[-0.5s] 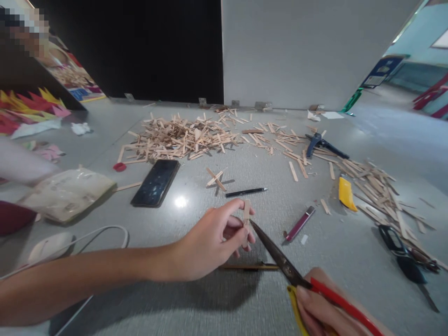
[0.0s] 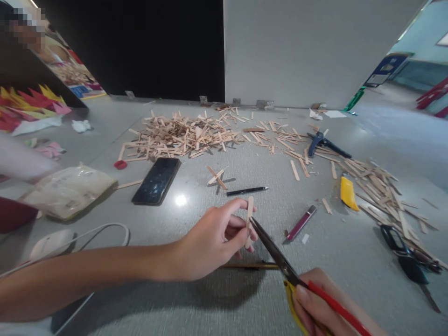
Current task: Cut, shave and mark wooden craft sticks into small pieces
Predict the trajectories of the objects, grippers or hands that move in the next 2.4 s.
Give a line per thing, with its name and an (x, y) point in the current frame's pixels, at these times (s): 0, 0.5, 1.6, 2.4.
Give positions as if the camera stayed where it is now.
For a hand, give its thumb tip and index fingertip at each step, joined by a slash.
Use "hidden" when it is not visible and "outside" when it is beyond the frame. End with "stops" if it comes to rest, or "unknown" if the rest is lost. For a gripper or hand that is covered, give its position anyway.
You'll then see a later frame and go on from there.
scissors with red and yellow handles: hidden hidden (298, 281) (311, 277)
wooden craft stick: (249, 220) (250, 221) (248, 218) (248, 209)
left hand: (259, 231)/(256, 221) (256, 232)/(252, 223) (247, 233)/(252, 229) (243, 217)/(251, 223)

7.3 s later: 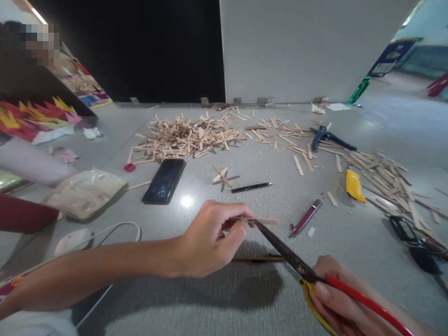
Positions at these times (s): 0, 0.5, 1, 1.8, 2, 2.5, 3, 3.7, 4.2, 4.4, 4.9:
scissors with red and yellow handles: (314, 278) (314, 268) (316, 249) (347, 201) stops
wooden craft stick: (256, 220) (249, 215) (259, 206) (257, 214) (256, 217) (259, 221) (258, 222) (257, 222) (258, 220) (257, 224) (252, 210)
purple craft knife: (306, 218) (306, 218) (306, 218) (306, 218) (300, 221) (277, 234) (272, 234) (272, 231) (273, 229) (278, 222) (292, 223)
left hand: (244, 221)/(253, 236) (247, 219)/(254, 229) (260, 213)/(261, 226) (251, 215)/(250, 229) (253, 216)/(253, 234) (257, 223)/(257, 241) (256, 224)/(256, 241) (255, 224)/(255, 241) (255, 224)/(254, 241) (256, 225)/(254, 241) (259, 220)/(256, 229)
right hand: (310, 280)/(323, 307) (306, 267)/(325, 300) (289, 252)/(314, 266) (330, 214)/(308, 205) (309, 218)/(298, 218) (295, 250)/(273, 230) (291, 251)/(269, 230) (291, 244)/(267, 223) (291, 244)/(267, 225) (291, 239)/(271, 219) (300, 238)/(283, 217)

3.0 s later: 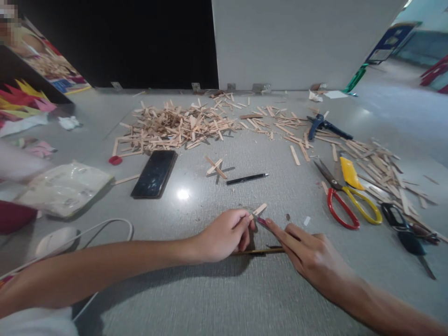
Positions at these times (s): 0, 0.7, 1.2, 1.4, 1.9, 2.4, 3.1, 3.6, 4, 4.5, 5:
wooden craft stick: (254, 214) (253, 213) (254, 212) (253, 215) (248, 202) (243, 197) (245, 198) (248, 200) (255, 203) (258, 208) (257, 210)
purple craft knife: (270, 227) (270, 225) (270, 221) (276, 214) (293, 215) (284, 213) (285, 214) (285, 215) (287, 216) (283, 217) (281, 222)
left hand: (252, 216)/(252, 233) (252, 215)/(251, 232) (251, 215)/(250, 233) (252, 217)/(250, 233) (256, 212)/(253, 221) (247, 211)/(248, 195) (247, 213)/(249, 194) (248, 215)/(252, 200) (249, 213)/(256, 222) (250, 218)/(252, 232) (251, 217)/(245, 231)
right hand: (287, 241)/(266, 221) (287, 234)/(264, 214) (287, 234)/(264, 216) (287, 229)/(268, 210) (297, 228)/(280, 208) (298, 226)/(282, 211) (297, 225)/(282, 213) (294, 224)/(279, 216) (294, 230)/(277, 217) (293, 231)/(273, 216) (282, 232)/(266, 216)

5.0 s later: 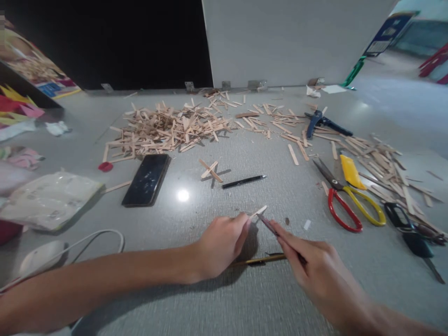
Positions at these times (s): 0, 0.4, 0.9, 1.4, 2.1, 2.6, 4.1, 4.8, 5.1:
wooden craft stick: (255, 215) (255, 215) (255, 216) (252, 208) (256, 207) (258, 213) (267, 219) (267, 227) (264, 229)
purple craft knife: (278, 236) (277, 235) (275, 233) (276, 236) (284, 232) (284, 236) (297, 217) (286, 220) (281, 225)
left hand: (248, 223)/(243, 239) (250, 220)/(244, 238) (250, 222)/(245, 238) (245, 214)/(245, 231) (247, 215)/(247, 232) (248, 216)/(249, 234) (252, 223)/(246, 244) (253, 226)/(259, 232) (250, 222)/(256, 230)
right hand: (281, 239)/(264, 221) (277, 236)/(260, 225) (271, 231)/(254, 224) (275, 236)/(256, 223) (287, 234)/(266, 219) (282, 239)/(264, 222) (286, 226)/(282, 226) (273, 225)/(279, 239) (269, 229)/(275, 244)

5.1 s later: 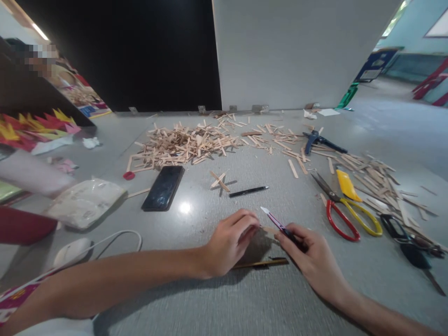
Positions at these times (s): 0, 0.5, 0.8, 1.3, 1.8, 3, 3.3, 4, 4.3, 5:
wooden craft stick: (267, 232) (267, 229) (266, 225) (256, 208) (256, 206) (252, 206) (252, 205) (252, 207) stops
left hand: (255, 225)/(260, 233) (251, 223)/(258, 231) (255, 223)/(264, 222) (250, 215)/(252, 228) (249, 216)/(252, 226) (248, 215)/(252, 215) (248, 214)/(254, 207) (248, 217)/(255, 206) (248, 216)/(255, 208) (249, 221)/(255, 212)
right hand: (271, 232)/(278, 248) (272, 233)/(279, 248) (277, 228)/(280, 241) (289, 232)/(275, 225) (288, 236)/(272, 225) stops

